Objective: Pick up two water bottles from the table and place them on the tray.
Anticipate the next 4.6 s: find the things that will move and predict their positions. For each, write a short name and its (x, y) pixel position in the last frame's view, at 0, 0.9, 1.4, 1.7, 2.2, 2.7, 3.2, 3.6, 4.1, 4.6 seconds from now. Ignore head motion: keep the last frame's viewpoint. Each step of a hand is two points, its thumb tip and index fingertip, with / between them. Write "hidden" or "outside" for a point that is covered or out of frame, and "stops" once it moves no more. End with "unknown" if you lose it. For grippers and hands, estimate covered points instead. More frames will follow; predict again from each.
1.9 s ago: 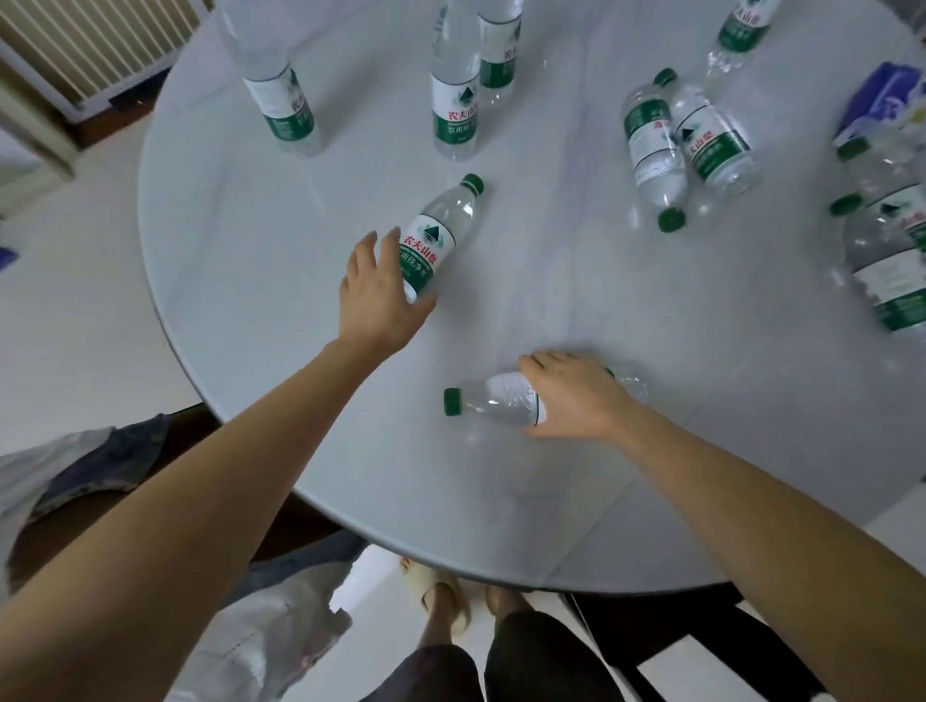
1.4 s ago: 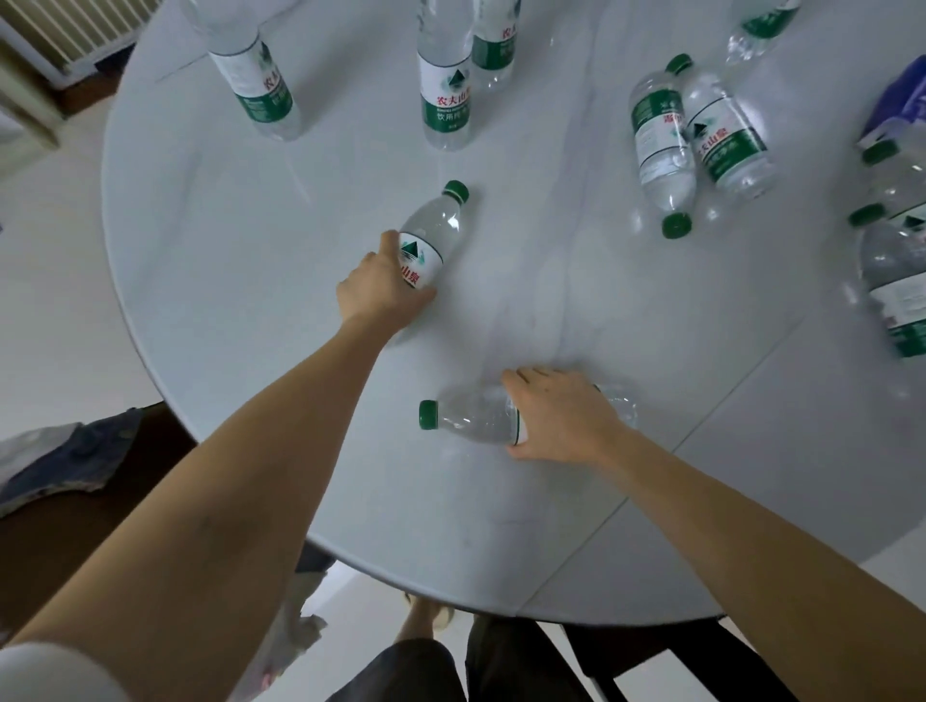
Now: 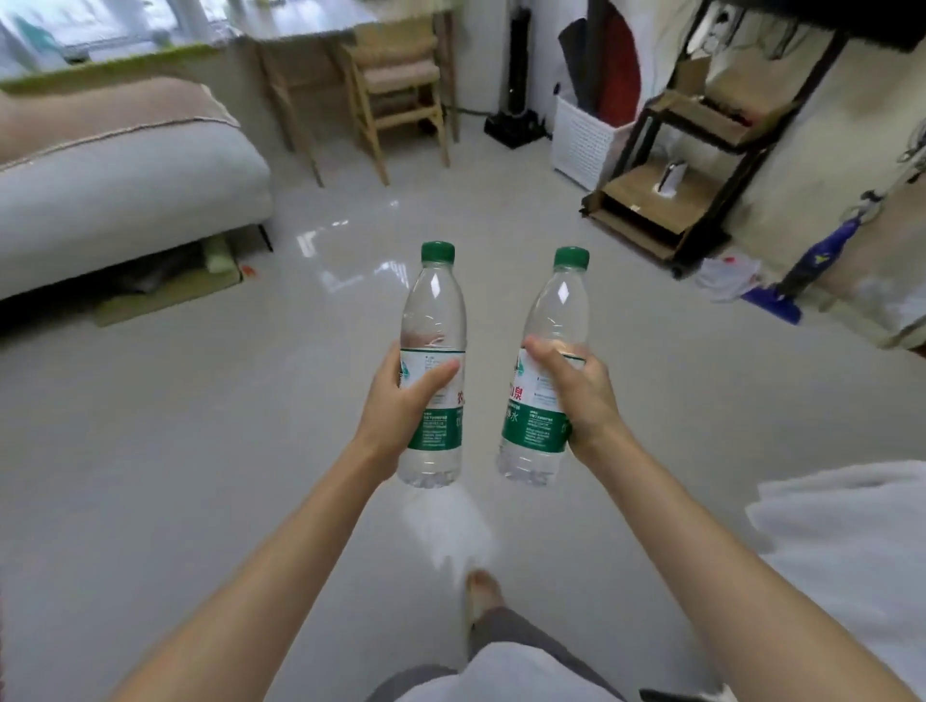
clear water bottle with green cap: (433, 369) outside outside outside outside outside outside outside outside outside
clear water bottle with green cap: (546, 369) outside outside outside outside outside outside outside outside outside
left hand: (459, 367)/(443, 352) outside outside outside outside outside outside outside outside outside
right hand: (520, 346)/(524, 353) outside outside outside outside outside outside outside outside outside

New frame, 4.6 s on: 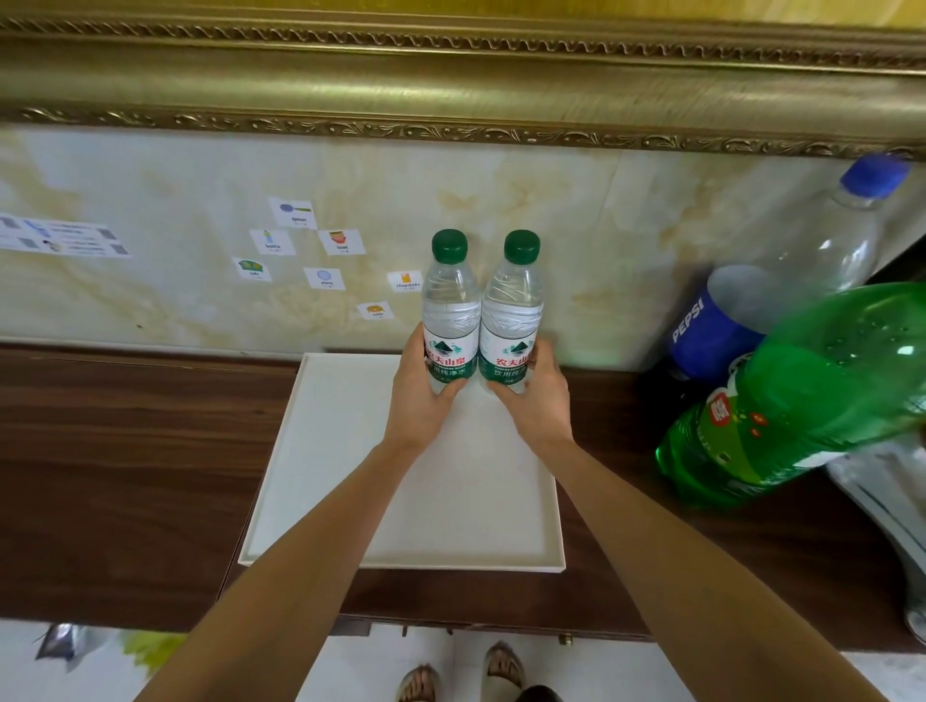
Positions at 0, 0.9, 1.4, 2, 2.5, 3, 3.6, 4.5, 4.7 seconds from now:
left hand: (470, 372)/(439, 322) (101, 567)/(103, 538) unknown
right hand: (488, 382)/(519, 352) (216, 517)/(219, 488) outside unknown

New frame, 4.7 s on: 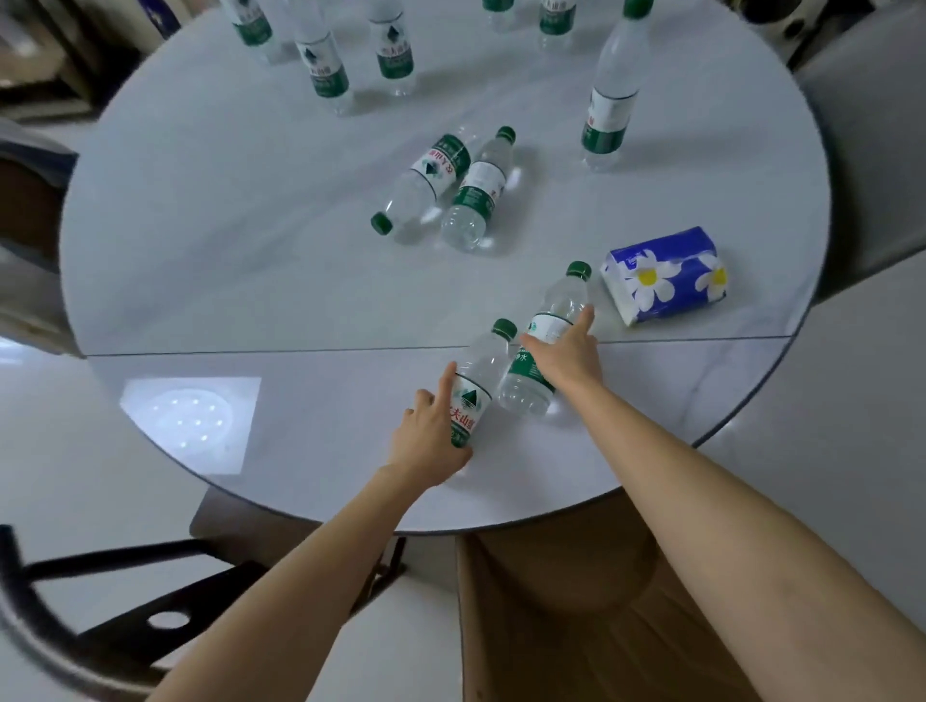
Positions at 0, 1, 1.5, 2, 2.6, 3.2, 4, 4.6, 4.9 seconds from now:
clear water bottle with green cap: (472, 388) outside outside outside hidden hidden hidden hidden hidden
clear water bottle with green cap: (547, 340) outside outside outside outside hidden hidden hidden hidden
left hand: (467, 443)/(451, 360) outside outside outside unknown
right hand: (519, 336)/(586, 305) outside outside outside outside unknown

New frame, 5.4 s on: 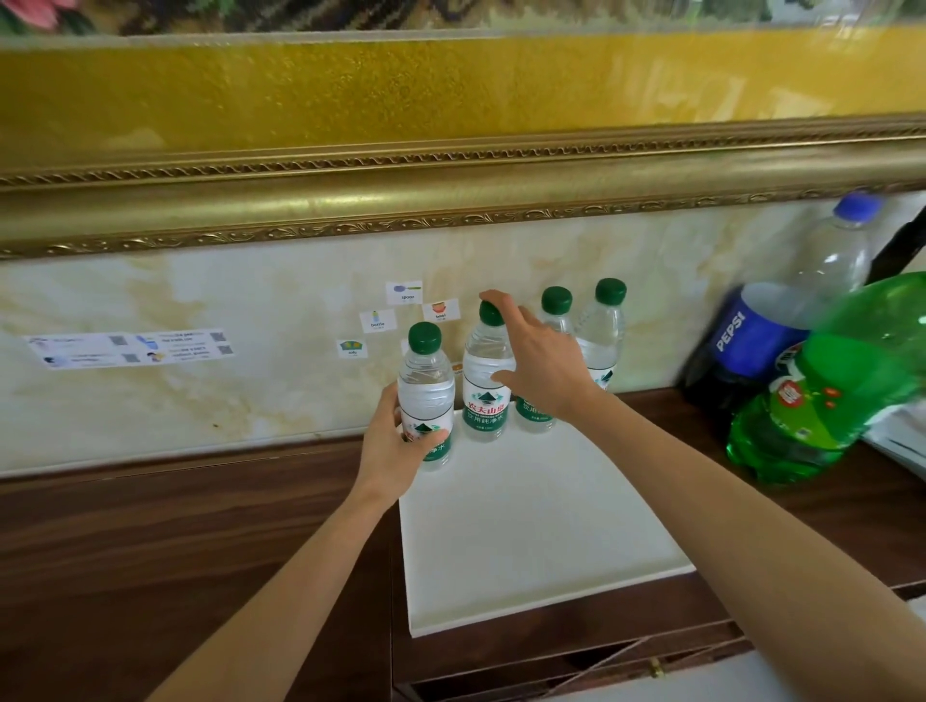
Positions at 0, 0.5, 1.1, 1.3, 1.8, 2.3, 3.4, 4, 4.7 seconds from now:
clear water bottle with green cap: (425, 397) (447, 382) (444, 374) (443, 373) (443, 374) (441, 375) hidden hidden hidden
left hand: (446, 434)/(420, 384) (468, 415)/(439, 370) (464, 414)/(440, 363) (457, 414)/(434, 367) (456, 414)/(428, 367) (415, 429)/(419, 408) unknown
right hand: (500, 369)/(489, 295) (510, 369)/(504, 298) (510, 376)/(502, 293) (506, 377)/(505, 292) (499, 383)/(510, 307) (516, 436)/(518, 411) unknown

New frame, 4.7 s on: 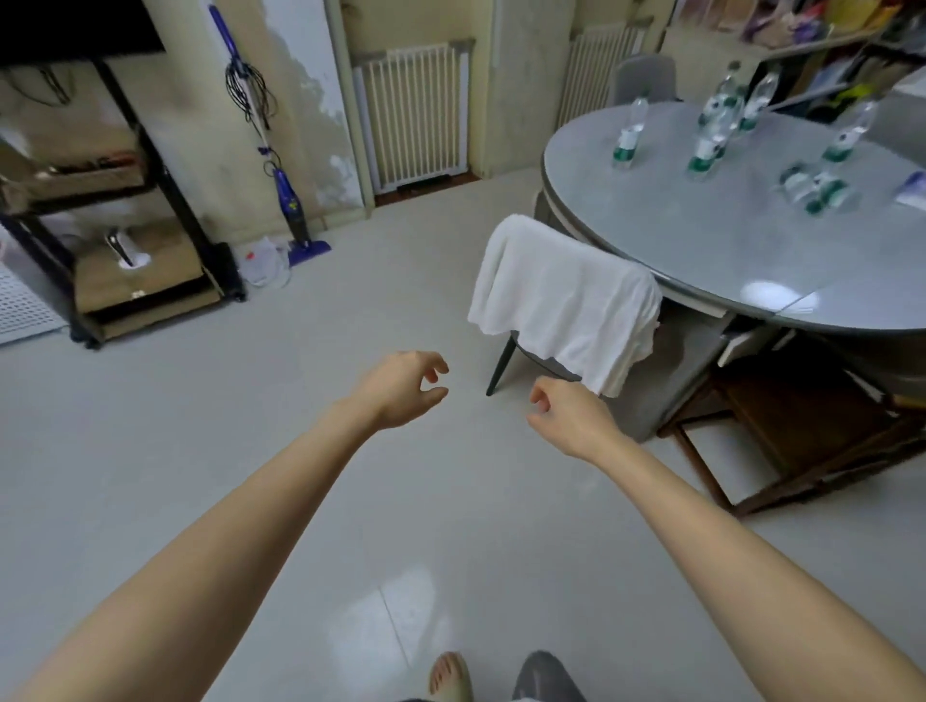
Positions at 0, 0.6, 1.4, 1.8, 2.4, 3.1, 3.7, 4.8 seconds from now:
clear water bottle with green cap: (629, 135) (629, 135) (629, 135) (629, 135) (661, 133) (664, 161) (612, 149) (357, 197)
clear water bottle with green cap: (710, 142) (710, 142) (710, 142) (710, 142) (710, 142) (696, 134) (642, 117) (410, 177)
left hand: (447, 384)/(446, 368) (426, 175)/(425, 172) (535, 108)/(541, 110) (585, 109)/(592, 112) (667, 126)/(687, 126) (697, 137)/(706, 138) (659, 111)/(651, 123) (393, 165)/(393, 179)
right hand: (536, 406)/(535, 397) (471, 181)/(475, 179) (573, 118)/(584, 121) (619, 108)/(655, 110) (660, 111)/(673, 122) (675, 136)/(683, 149) (638, 122)/(633, 138) (362, 172)/(361, 188)

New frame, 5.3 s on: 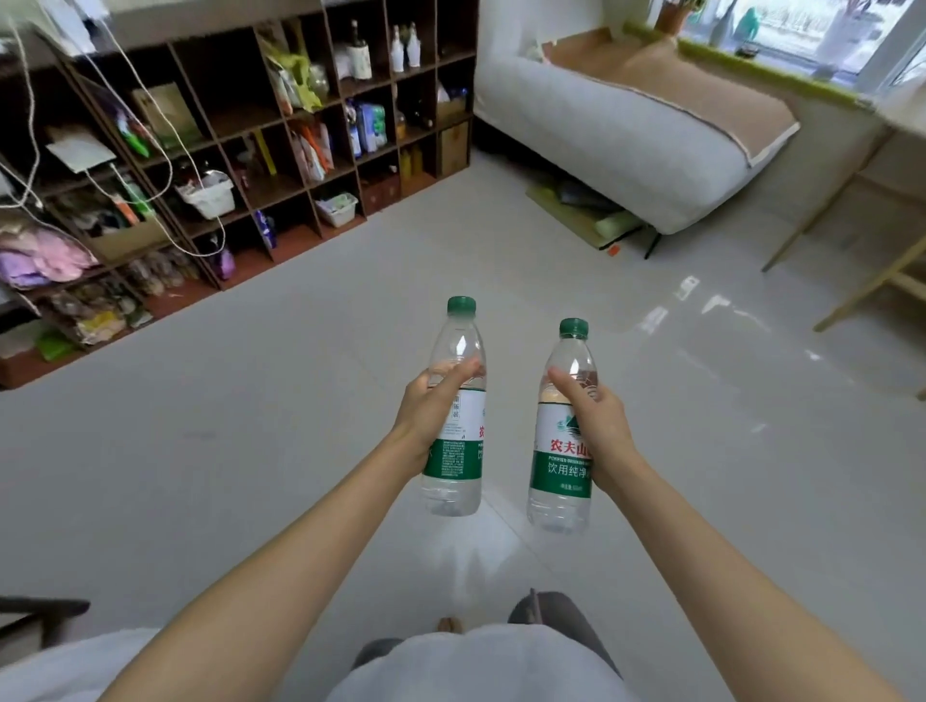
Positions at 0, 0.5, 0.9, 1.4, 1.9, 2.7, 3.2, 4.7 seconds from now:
clear water bottle with green cap: (564, 427) (515, 198) (452, 103) (423, 32) outside outside outside outside
clear water bottle with green cap: (454, 408) (435, 186) (391, 99) (385, 18) outside outside outside outside
left hand: (481, 365)/(475, 379) (450, 153)/(448, 171) (401, 70)/(399, 90) outside/(394, 9) outside outside outside outside
right hand: (547, 374)/(550, 389) (499, 152)/(505, 171) (433, 65)/(441, 81) outside/(414, 11) outside outside outside outside

